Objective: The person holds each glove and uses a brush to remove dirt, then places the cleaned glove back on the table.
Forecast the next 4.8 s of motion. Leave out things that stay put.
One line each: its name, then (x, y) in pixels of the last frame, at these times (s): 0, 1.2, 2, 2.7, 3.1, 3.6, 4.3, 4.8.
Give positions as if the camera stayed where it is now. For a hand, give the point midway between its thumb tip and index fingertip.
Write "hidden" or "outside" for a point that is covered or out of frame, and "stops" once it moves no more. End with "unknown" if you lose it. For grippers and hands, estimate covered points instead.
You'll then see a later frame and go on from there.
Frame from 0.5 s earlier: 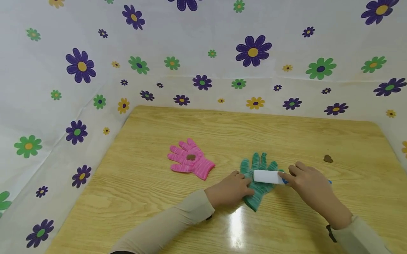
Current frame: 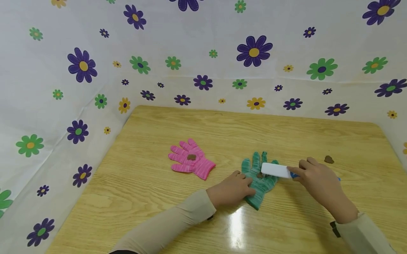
white brush with blue handle: (294, 174) (288, 174) (291, 173) (292, 172) (288, 178) (295, 169) (287, 176) (285, 171)

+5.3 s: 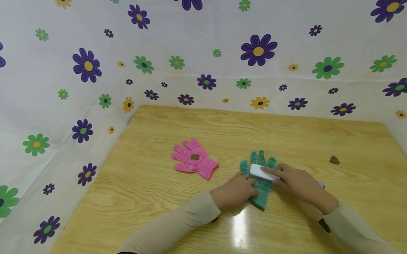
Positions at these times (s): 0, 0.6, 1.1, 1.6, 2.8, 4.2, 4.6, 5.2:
white brush with blue handle: (282, 177) (289, 181) (290, 180) (288, 182) (286, 176) hidden (295, 165) (288, 171)

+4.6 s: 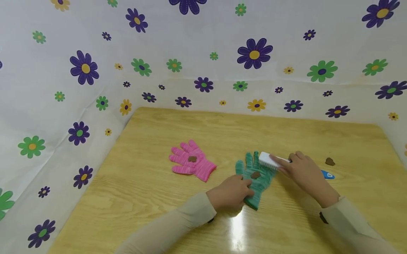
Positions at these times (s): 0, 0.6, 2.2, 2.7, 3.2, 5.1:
white brush with blue handle: (291, 166) (284, 172) (281, 174) (285, 163) (283, 170) hidden

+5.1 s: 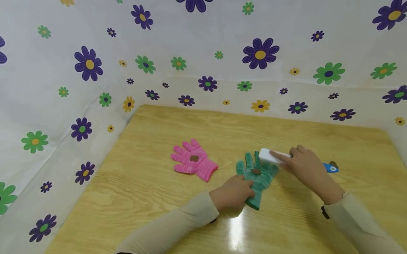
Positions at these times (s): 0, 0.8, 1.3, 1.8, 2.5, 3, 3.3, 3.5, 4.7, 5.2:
green knit glove: (257, 179) (256, 179) (255, 180) (256, 180) (256, 179) (256, 179) (257, 178) (261, 172) (284, 146) (283, 147)
white brush with blue handle: hidden (300, 157) (293, 171) (313, 161) (342, 158) (350, 162) (354, 171) (357, 184) (365, 204) (357, 202)
oval brown dirt clump: (256, 171) (267, 160) (281, 159) (294, 158) (311, 157) (324, 158) stops
left hand: (237, 194) (238, 194) (238, 195) (236, 196) (237, 196) (237, 195) (239, 193) (243, 186) (267, 163) (217, 165)

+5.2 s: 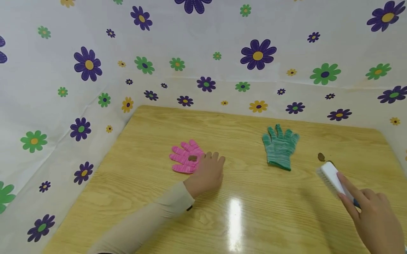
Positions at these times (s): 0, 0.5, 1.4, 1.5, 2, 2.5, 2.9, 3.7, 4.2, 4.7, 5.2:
pink knit glove: (192, 160) (193, 159) (231, 175) (232, 174) (234, 175) (234, 176) (234, 176) (238, 174) stops
white brush with blue handle: (353, 200) (352, 199) (339, 198) (327, 194) (268, 175) (269, 171) (261, 170) (264, 169) (270, 163) (269, 167) (267, 167)
squarish brown dirt clump: (193, 158) (192, 158) (234, 172) (234, 172) (237, 171) stops
left hand: (216, 165) (205, 168) (220, 190) (219, 188) (220, 187) (220, 186) (219, 187) (219, 184) stops
right hand: (322, 178) (320, 177) (306, 178) (295, 176) (245, 170) (244, 165) (239, 167) (240, 166) stops

